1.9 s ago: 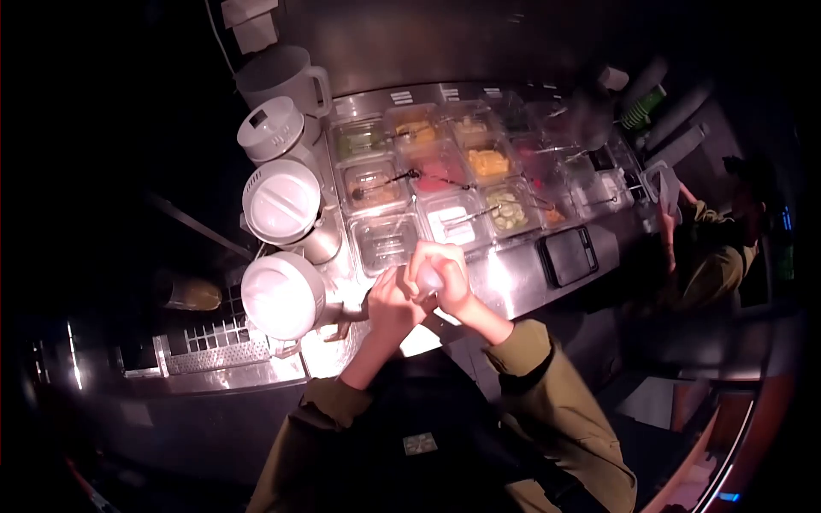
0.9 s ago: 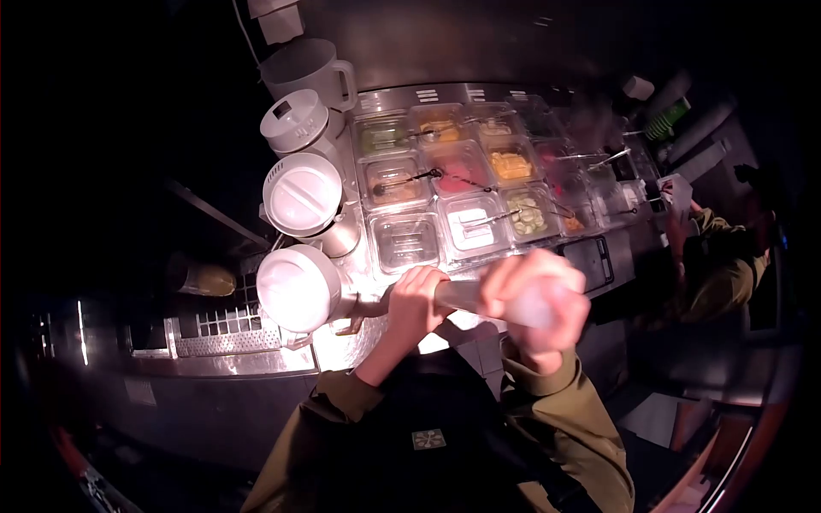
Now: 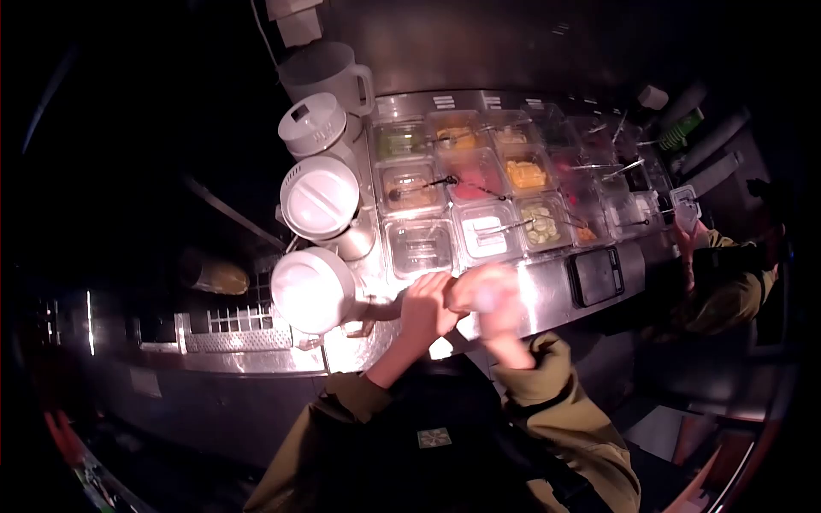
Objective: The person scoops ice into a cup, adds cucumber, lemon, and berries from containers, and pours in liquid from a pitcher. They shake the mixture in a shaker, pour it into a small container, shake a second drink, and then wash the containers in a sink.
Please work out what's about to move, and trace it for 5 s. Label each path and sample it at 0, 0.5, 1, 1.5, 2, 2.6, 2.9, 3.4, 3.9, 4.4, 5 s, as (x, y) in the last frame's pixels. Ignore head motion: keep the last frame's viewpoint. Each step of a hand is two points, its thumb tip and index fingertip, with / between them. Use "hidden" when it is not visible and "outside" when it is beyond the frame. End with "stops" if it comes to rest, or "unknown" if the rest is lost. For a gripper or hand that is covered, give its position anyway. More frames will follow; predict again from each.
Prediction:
translucent plastic muddler: (481, 298) (463, 303) (459, 289) (472, 305) (472, 296) (454, 302) (454, 304) (446, 301) (449, 300) (461, 297) (436, 292)
right hand: (517, 291)/(478, 301) (478, 278)/(454, 296) (472, 267)/(448, 288) (560, 273)/(513, 292) (497, 297)/(471, 299) (485, 279)/(453, 288) (481, 290)/(459, 293) (472, 291)/(457, 289) (486, 283)/(461, 278) (484, 279)/(458, 276) (468, 278)/(444, 282)

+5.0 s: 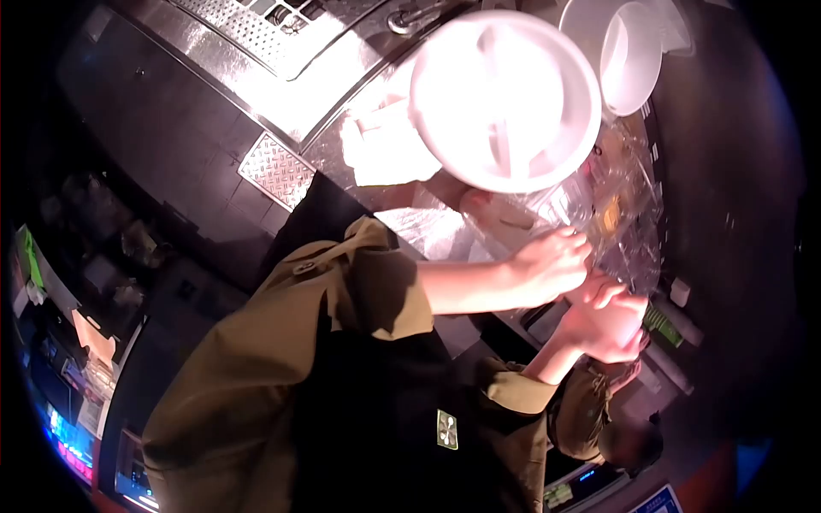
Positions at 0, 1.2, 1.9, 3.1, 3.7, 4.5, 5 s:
translucent plastic muddler: (590, 290) (578, 304) (586, 305) outside (358, 67) hidden hidden
clear shaker cup with red berries: (508, 227) (505, 232) (508, 236) (235, 233) (89, 65) (103, 58) hidden
left hand: (553, 281)/(551, 268) (560, 281)/(564, 268) (568, 278)/(576, 262) (260, 272)/(217, 181) unknown
right hand: (637, 339)/(616, 307) (619, 364)/(608, 318) (632, 350)/(620, 316) outside (242, 138)/(252, 118) (538, 324)/(527, 345) (400, 213)/(438, 222)

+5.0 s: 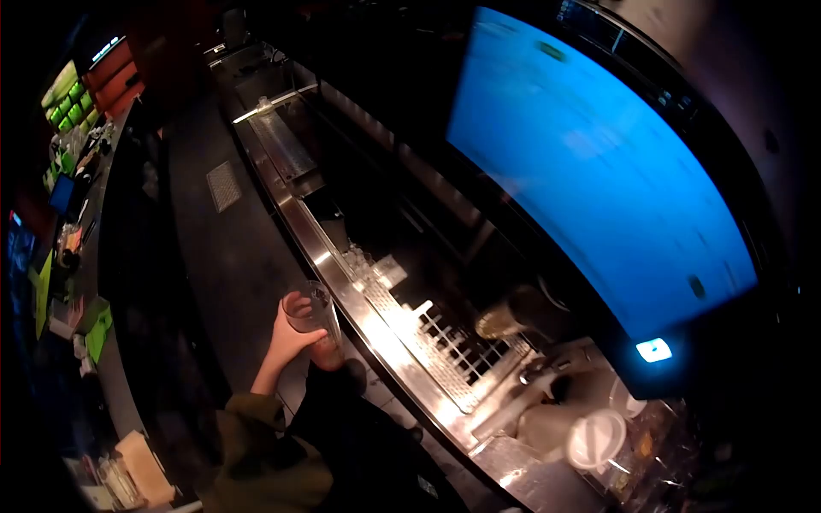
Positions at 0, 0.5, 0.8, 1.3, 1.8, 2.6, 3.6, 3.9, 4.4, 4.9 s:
clear shaker cup with red berries: (314, 323) (201, 184) (198, 170) (353, 196) (494, 305) hidden (526, 320) stops
clear shaker cup with yellow drink: (509, 317) (509, 317) (509, 317) (500, 323) (515, 373) (474, 418) (492, 419) stops
square translucent plastic container: hidden (302, 173) (281, 148) stops
left hand: (322, 334)/(299, 293) (220, 231)/(213, 208) (206, 223)/(194, 197) (348, 244)/(363, 200) (504, 328)/(523, 302) (598, 419)/(654, 375) (508, 342)/(527, 299) stops
right hand: (540, 483)/(554, 484) (291, 170)/(304, 161) (275, 144)/(291, 132) (475, 297)/(505, 325) (501, 356)/(540, 384) (446, 409)/(497, 433) (470, 407)/(510, 431) stops

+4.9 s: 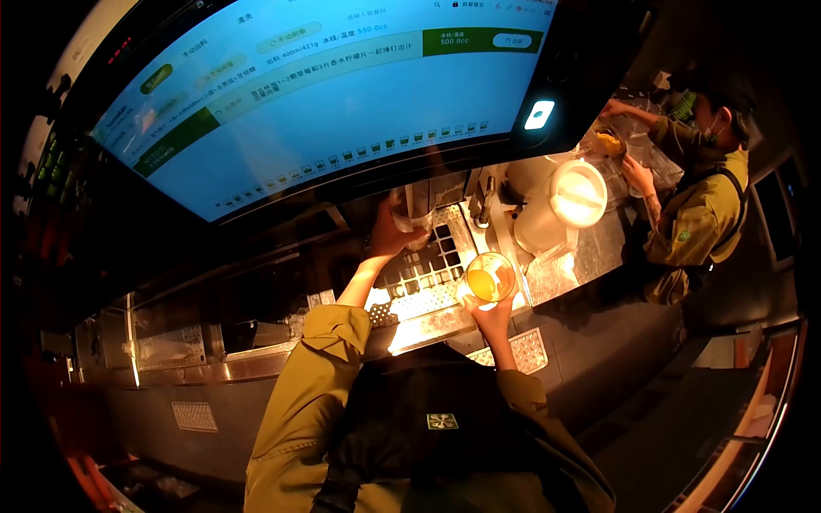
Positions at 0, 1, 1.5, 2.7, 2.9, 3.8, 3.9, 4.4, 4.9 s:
clear shaker cup with red berries: (412, 209) (333, 245) stops
clear shaker cup with yellow drink: (489, 280) (232, 361) (160, 372) (161, 344) (165, 349) (165, 349) (165, 349) (159, 338) (170, 341)
square translucent plastic container: (171, 348) (171, 348) (163, 340) hidden hidden hidden hidden (150, 341) (150, 341)
metal ice scoop: hidden (179, 355) hidden (244, 335) (256, 292) (273, 305) (275, 307) (251, 299) (242, 311)
left hand: (422, 231)/(397, 196) (238, 370)/(224, 348) (164, 375)/(148, 372) (164, 364)/(152, 355) (152, 385)/(150, 378) (175, 392)/(177, 387) (170, 387)/(172, 383) (155, 346)/(143, 354) (161, 356)/(144, 344)
right hand: (467, 299)/(507, 269) (225, 390)/(209, 342) (164, 351)/(160, 338) (248, 320)/(248, 318) (267, 290)/(268, 286) (295, 309)/(299, 309) (290, 312)/(292, 314) (267, 310)/(267, 311) (259, 328)/(259, 331)

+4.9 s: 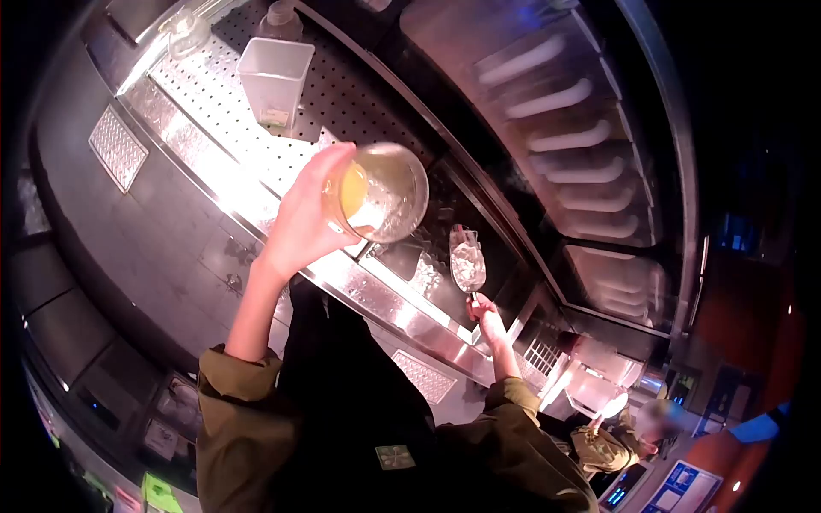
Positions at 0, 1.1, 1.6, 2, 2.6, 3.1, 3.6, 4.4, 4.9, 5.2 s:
clear shaker cup with red berries: (608, 372) (608, 372) (608, 372) (608, 372) (608, 372) (608, 372) (608, 372) (606, 367) (487, 324) (353, 175)
clear shaker cup with yellow drink: (376, 194) (354, 165) (347, 173) (366, 144) (157, 66) (176, 58) stops
metal ice scoop: (467, 262) (533, 178) (524, 184) (491, 224) (450, 254) (431, 272) (412, 260) (412, 260) (412, 260) (396, 246)
left hand: (362, 227)/(346, 145) (349, 201)/(346, 170) (338, 232)/(343, 167) (379, 215)/(348, 131) (170, 64)/(126, 42) (135, 112)/(115, 93) (227, 227)/(228, 220) (512, 383)/(518, 366) (448, 318)/(395, 268) (354, 220)/(305, 142)
right hand: (470, 303)/(466, 305) (564, 206)/(550, 193) (557, 214)/(539, 200) (524, 272)/(511, 266) (464, 304)/(454, 308) (440, 297)/(439, 304) (468, 279)/(474, 267) (584, 357)/(597, 358) (437, 345)/(484, 294) (397, 258)/(399, 260)

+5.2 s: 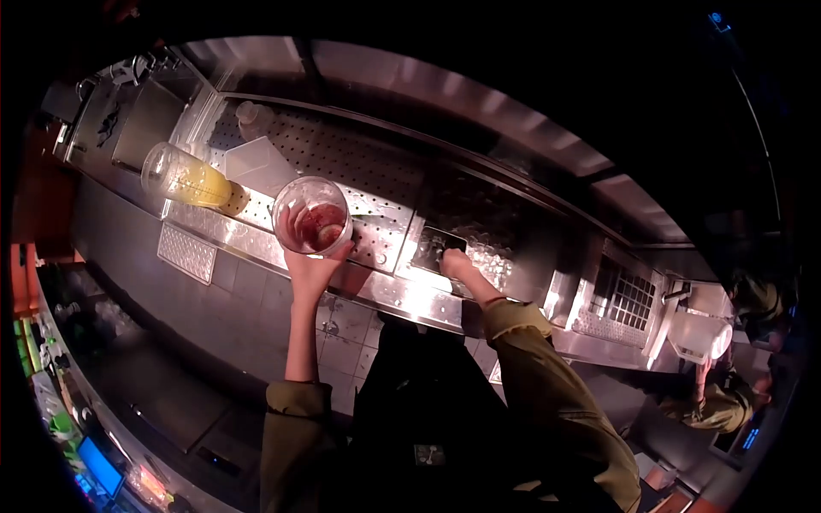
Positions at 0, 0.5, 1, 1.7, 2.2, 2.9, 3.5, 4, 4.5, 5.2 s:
clear shaker cup with red berries: (313, 218) (336, 195) (335, 199) (337, 186) (331, 189) (389, 210) (363, 173) (360, 189) stops
metal ice scoop: (436, 250) (444, 250) hidden hidden (461, 217) (504, 229) (396, 213) (421, 276) (416, 277) hidden
left hand: (351, 246)/(289, 206) (347, 235)/(300, 181) (346, 244)/(288, 215) (352, 223)/(296, 209) (350, 230)/(283, 211) (373, 242)/(342, 184) (368, 220)/(298, 179) (369, 325)/(371, 325) (362, 352)/(362, 339) (277, 217)/(234, 206)
right hand: (440, 260)/(444, 261) (492, 267)/(493, 265) (525, 230)/(525, 229) (482, 242)/(478, 240) (495, 248)/(488, 247) (580, 268)/(568, 261) (558, 211)/(544, 199) (501, 260)/(495, 264) (493, 214)/(490, 191) (483, 271)/(491, 276)

